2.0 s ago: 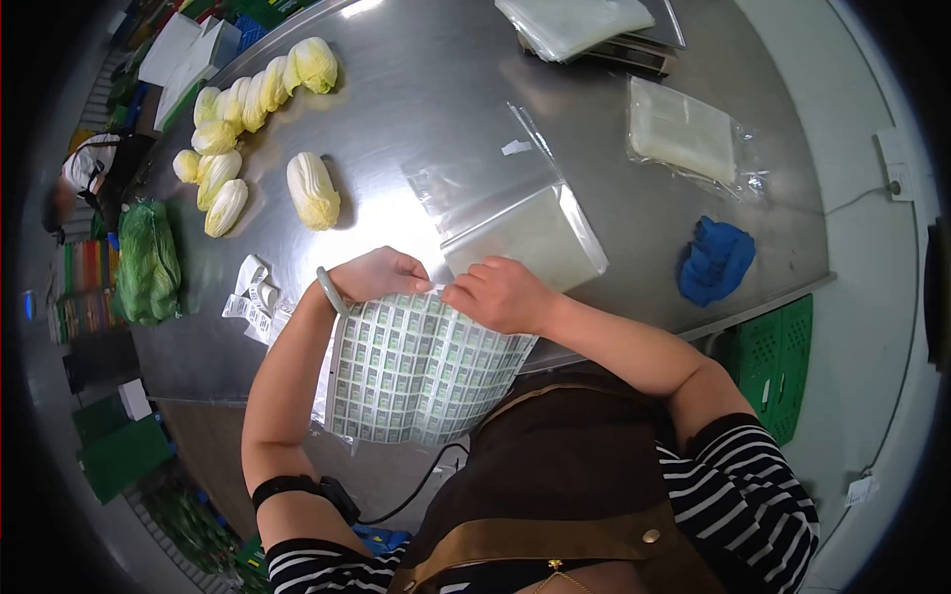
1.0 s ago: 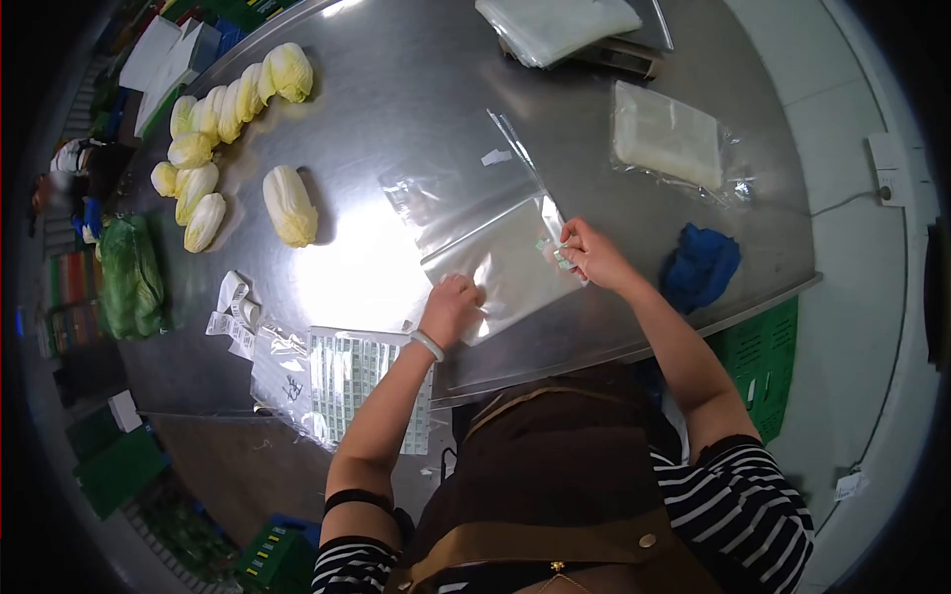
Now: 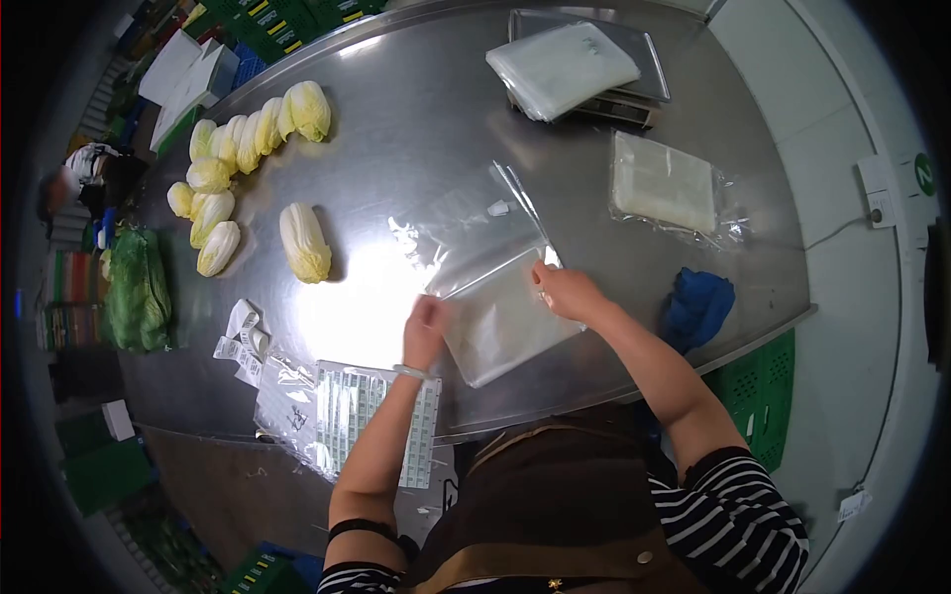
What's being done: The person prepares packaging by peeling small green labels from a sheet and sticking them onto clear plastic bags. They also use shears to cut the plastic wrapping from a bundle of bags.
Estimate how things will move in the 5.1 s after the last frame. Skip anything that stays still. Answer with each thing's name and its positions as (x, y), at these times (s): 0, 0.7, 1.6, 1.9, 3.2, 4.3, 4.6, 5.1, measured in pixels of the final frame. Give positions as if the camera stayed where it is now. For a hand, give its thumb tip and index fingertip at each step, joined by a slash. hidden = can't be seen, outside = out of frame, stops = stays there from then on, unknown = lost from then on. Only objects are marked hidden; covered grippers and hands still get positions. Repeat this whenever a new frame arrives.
sheet of small green labels: (371, 422) (371, 422) (464, 409) (478, 407) (464, 423) (377, 393) stops
cluster of small green labels: hidden hidden hidden hidden hidden (566, 319) (555, 287) (548, 276)
left hand: (449, 312)/(444, 308) (380, 289)/(387, 284) (438, 385)/(428, 376) (449, 387)/(444, 383) (439, 397)/(431, 386) (422, 360)/(423, 341) (477, 352)/(474, 341) (481, 346)/(478, 337)
right hand: (540, 294)/(541, 277) (559, 282)/(572, 266) (471, 370)/(471, 356) (495, 366)/(503, 362) (519, 378)/(530, 362) (550, 300)/(559, 300) (562, 278)/(572, 273) (551, 279)/(559, 267)

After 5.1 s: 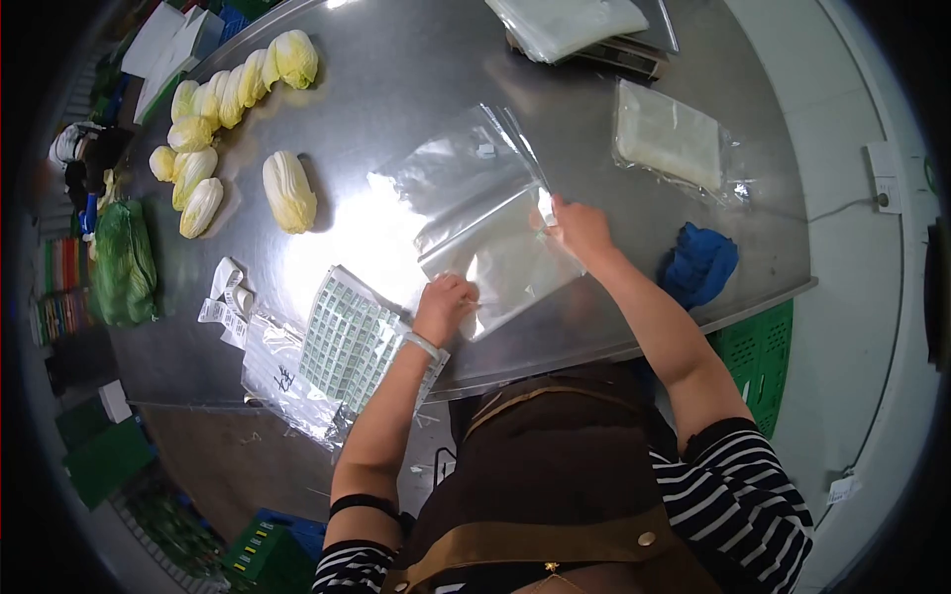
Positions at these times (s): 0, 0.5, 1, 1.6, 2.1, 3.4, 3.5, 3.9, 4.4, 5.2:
sheet of small green labels: (364, 345) (364, 345) (364, 345) (364, 345) (364, 345) (406, 335) (418, 335) (440, 374) (449, 371) (439, 386)
left hand: (476, 295)/(472, 286) (476, 294)/(476, 289) (479, 299)/(474, 291) (480, 309)/(476, 293) (422, 246)/(409, 241) (318, 316)/(313, 294) (328, 325)/(325, 305) (324, 339)/(332, 348) (375, 332)/(372, 326) (389, 323)/(382, 318)
right hand: (550, 225)/(559, 213) (542, 227)/(546, 211) (534, 236)/(540, 218) (525, 229)/(528, 216) (556, 240)/(567, 211) (443, 303)/(447, 292) (457, 310)/(460, 300) (501, 342)/(511, 332) (514, 338)/(524, 330) (449, 331)/(460, 312)

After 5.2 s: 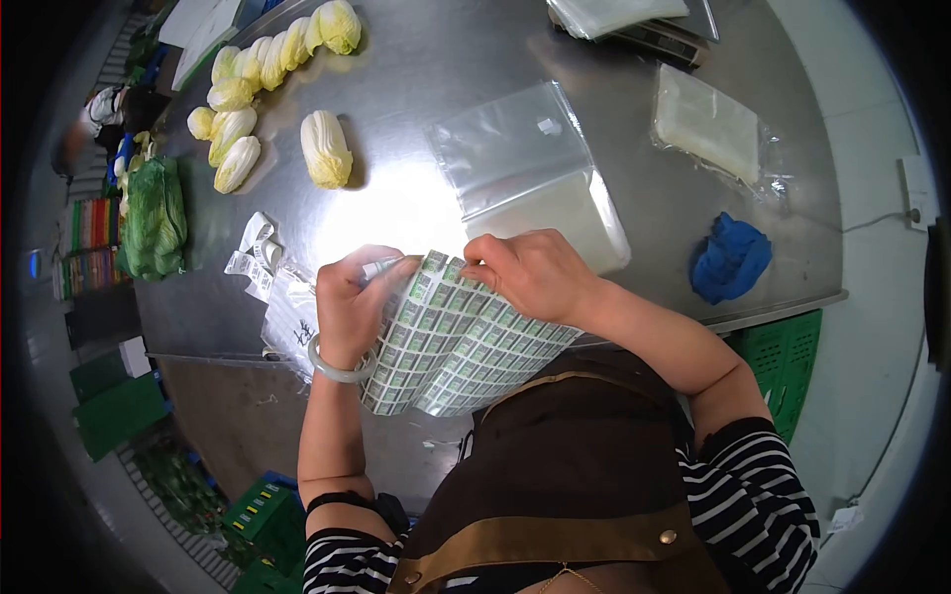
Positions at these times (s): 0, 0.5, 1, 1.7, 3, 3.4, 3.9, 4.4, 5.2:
sheet of small green labels: (453, 339) (420, 324) (417, 295) (417, 295) (417, 295) (417, 295) (439, 301) (458, 318) (432, 320)
cluster of small green labels: hidden (568, 270) (609, 228) (610, 224) hidden hidden hidden hidden hidden
left hand: (409, 266)/(403, 261) (386, 242)/(378, 209) (513, 263)/(510, 251) (452, 210)/(454, 212) (500, 242)/(493, 230) (455, 213)/(460, 211) (402, 231)/(400, 228) (430, 246)/(431, 237) (392, 238)/(395, 237)
right hand: (468, 277)/(482, 259) (559, 255)/(569, 253) (601, 209)/(614, 206) (594, 201)/(604, 194) (575, 209)/(576, 199) (588, 174)/(597, 160) (450, 260)/(455, 241) (448, 247)/(450, 235) (458, 245)/(463, 237)

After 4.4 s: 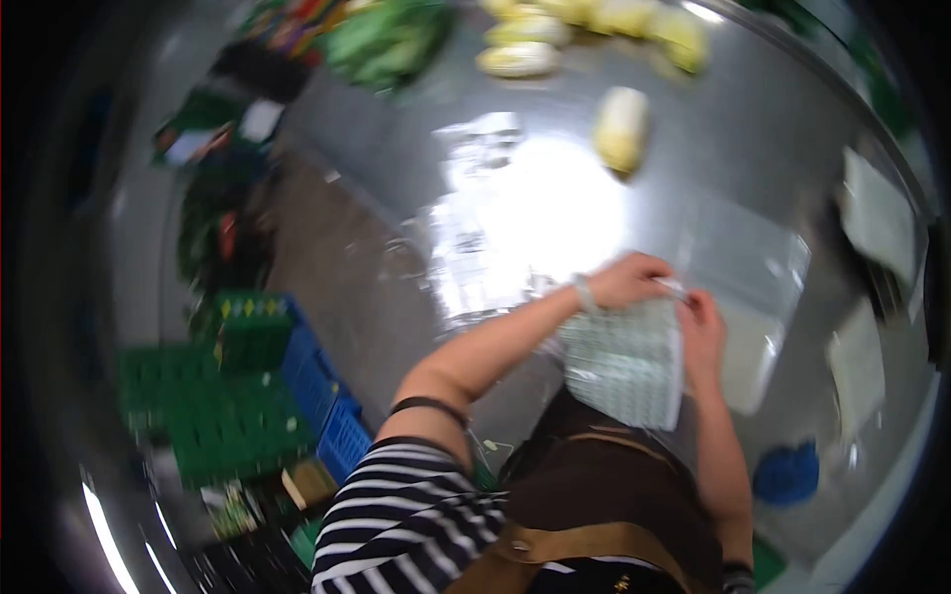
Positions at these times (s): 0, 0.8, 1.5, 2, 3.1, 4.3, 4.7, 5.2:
sheet of small green labels: (624, 356) (583, 330) (572, 311) (572, 311) (572, 311) (565, 314) (623, 362) (635, 383)
stack of clear plastic bags: (736, 304) (736, 304) (727, 303) (728, 303) (744, 314) (754, 317) stops
cluster of small green labels: hidden (687, 318) (759, 370) (761, 353) (801, 388) hidden hidden hidden
left hand: (666, 293)/(667, 284) (625, 249)/(625, 249) (688, 328)/(684, 323) (678, 352)/(679, 342) (689, 344)/(689, 341) (621, 352)/(638, 342) (676, 352)/(671, 336) (678, 362)/(672, 353)
right hand: (677, 307)/(684, 298) (686, 313)/(693, 310) (767, 358)/(772, 358) (752, 356)/(763, 350) (810, 382)/(814, 379) (699, 375)/(717, 357) (704, 361)/(710, 360) (717, 372)/(726, 374)

